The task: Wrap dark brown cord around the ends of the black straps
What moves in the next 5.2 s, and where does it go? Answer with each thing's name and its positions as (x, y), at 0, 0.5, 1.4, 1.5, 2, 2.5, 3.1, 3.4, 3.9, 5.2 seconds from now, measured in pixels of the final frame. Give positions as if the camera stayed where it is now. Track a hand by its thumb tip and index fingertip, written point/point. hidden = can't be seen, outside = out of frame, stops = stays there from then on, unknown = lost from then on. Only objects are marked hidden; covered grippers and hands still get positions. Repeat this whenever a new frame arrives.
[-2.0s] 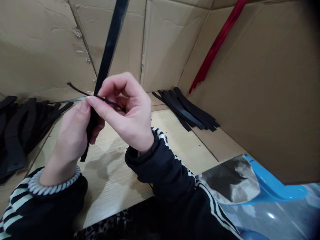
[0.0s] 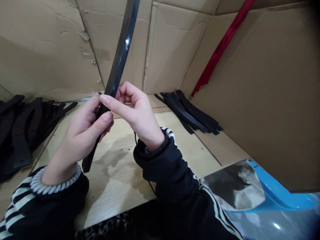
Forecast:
curved black strap: (110, 92) (110, 89) (102, 86) (97, 81) (95, 80) (89, 86) (57, 82) (50, 85) (72, 99) (58, 106)
dark brown cord: (127, 104) (132, 140) (121, 127) (120, 129) (101, 95) (111, 109) (94, 106) (97, 105) (94, 145) (112, 136)
left hand: (113, 114)/(116, 109) (103, 101)/(118, 118) (102, 113)/(112, 104) (97, 111)/(108, 106) (82, 105)/(106, 103) (95, 98)/(106, 109) (83, 97)/(80, 83) (72, 96)/(73, 80) (72, 92)/(60, 90) (76, 117)/(69, 101)
right hand: (100, 96)/(118, 104) (103, 91)/(112, 105) (95, 93)/(111, 103) (94, 95)/(109, 105) (101, 94)/(104, 102) (97, 107)/(99, 116) (96, 104)/(93, 108) (96, 104)/(95, 109) (66, 113)/(76, 124) (78, 119)/(88, 124)

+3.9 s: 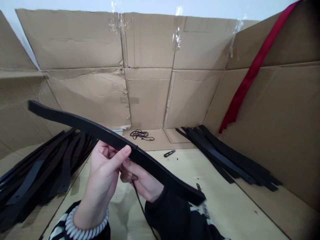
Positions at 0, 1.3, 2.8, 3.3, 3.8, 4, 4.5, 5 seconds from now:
curved black strap: (127, 147) (119, 153) (129, 145) (134, 136) (145, 137) (143, 136) (143, 143) (145, 143)
dark brown cord: (135, 188) (152, 182) (153, 184) (154, 181) (156, 151) (143, 148) (156, 159) (146, 157)
left hand: (130, 144)/(121, 139) (127, 162)/(127, 149) (129, 147)/(137, 135) (129, 142)/(140, 137) (135, 140)/(140, 152) (132, 137)/(136, 153) (129, 139)/(140, 173) (136, 143)/(144, 174)
right hand: (121, 157)/(121, 164) (128, 162)/(130, 165) (129, 157)/(129, 157) (135, 147)/(133, 147) (143, 148)/(141, 150) (144, 148)/(142, 155) (138, 156)/(135, 155) (143, 153)/(143, 150)

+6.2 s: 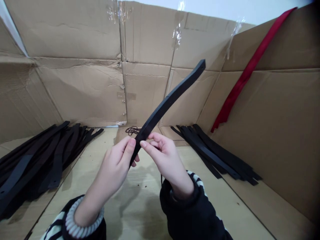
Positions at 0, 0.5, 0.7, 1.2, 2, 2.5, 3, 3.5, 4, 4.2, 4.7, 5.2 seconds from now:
curved black strap: (142, 135) (143, 146) (143, 144) (140, 135) (140, 143) (142, 134) (139, 140) (137, 136) (144, 135) (142, 134) (140, 137) (139, 135)
dark brown cord: (151, 142) (140, 157) (140, 157) (154, 148) (149, 155) (155, 146) (138, 153) (152, 148) (155, 145) (142, 145) (140, 150) (153, 145)
left hand: (137, 139)/(138, 153) (135, 142)/(139, 173) (136, 144)/(139, 169) (136, 140)/(142, 152) (137, 150)/(133, 177) (134, 137)/(138, 156) (132, 138)/(140, 168) (133, 135)/(142, 159) (136, 135)/(148, 160) (134, 135)/(144, 155) (131, 137)/(141, 166) (135, 134)/(144, 157)
right hand: (139, 141)/(140, 143) (137, 155)/(128, 144) (138, 153)/(136, 151) (139, 145)/(139, 148) (136, 157)/(130, 144) (141, 141)/(141, 140) (138, 148)/(132, 142) (139, 145)/(137, 145) (139, 142)/(143, 144) (141, 141)/(145, 144) (138, 150)/(129, 144) (140, 141)/(146, 147)

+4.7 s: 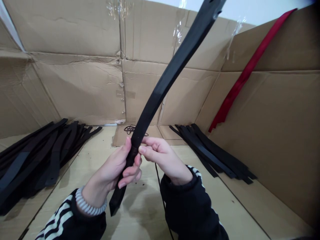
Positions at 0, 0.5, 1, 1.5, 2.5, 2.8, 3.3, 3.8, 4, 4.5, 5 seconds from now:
curved black strap: (138, 135) (138, 133) (139, 136) (134, 133) (141, 140) (139, 142) (141, 131) (138, 138) (137, 140) (131, 131) (137, 140)
dark brown cord: (138, 147) (151, 143) (139, 147) (152, 145) (148, 151) (148, 151) (152, 143) (139, 151) (137, 148) (139, 151) (149, 149)
left hand: (129, 134)/(139, 164) (133, 132)/(142, 155) (133, 133)/(142, 157) (131, 131)/(138, 154) (132, 136)/(137, 164) (130, 137)/(135, 170) (135, 136)/(144, 158) (130, 135)/(138, 166) (133, 134)/(138, 162) (129, 134)/(124, 154) (130, 143)/(134, 164)
right hand: (136, 147)/(127, 142) (138, 139)/(144, 145) (137, 143)/(133, 141) (139, 143)/(142, 148) (134, 153)/(129, 141) (132, 157)/(132, 143) (138, 140)/(137, 140) (137, 147)/(127, 139) (136, 144)/(129, 142) (138, 154)/(141, 162) (134, 151)/(137, 142)

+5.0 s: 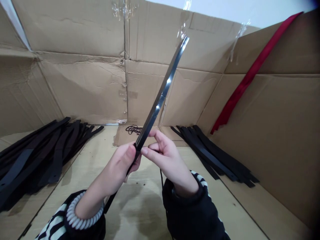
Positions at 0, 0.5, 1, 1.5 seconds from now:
curved black strap: (141, 141) (141, 133) (136, 143) (138, 136)
dark brown cord: (153, 149) (153, 149) (149, 151) (141, 149)
left hand: (134, 143)/(137, 164) (137, 134)/(140, 146) (128, 133)/(140, 164) (132, 133)/(143, 162)
right hand: (138, 151)/(141, 142) (139, 144)/(140, 147) (134, 150)/(132, 147) (139, 147)/(134, 143)

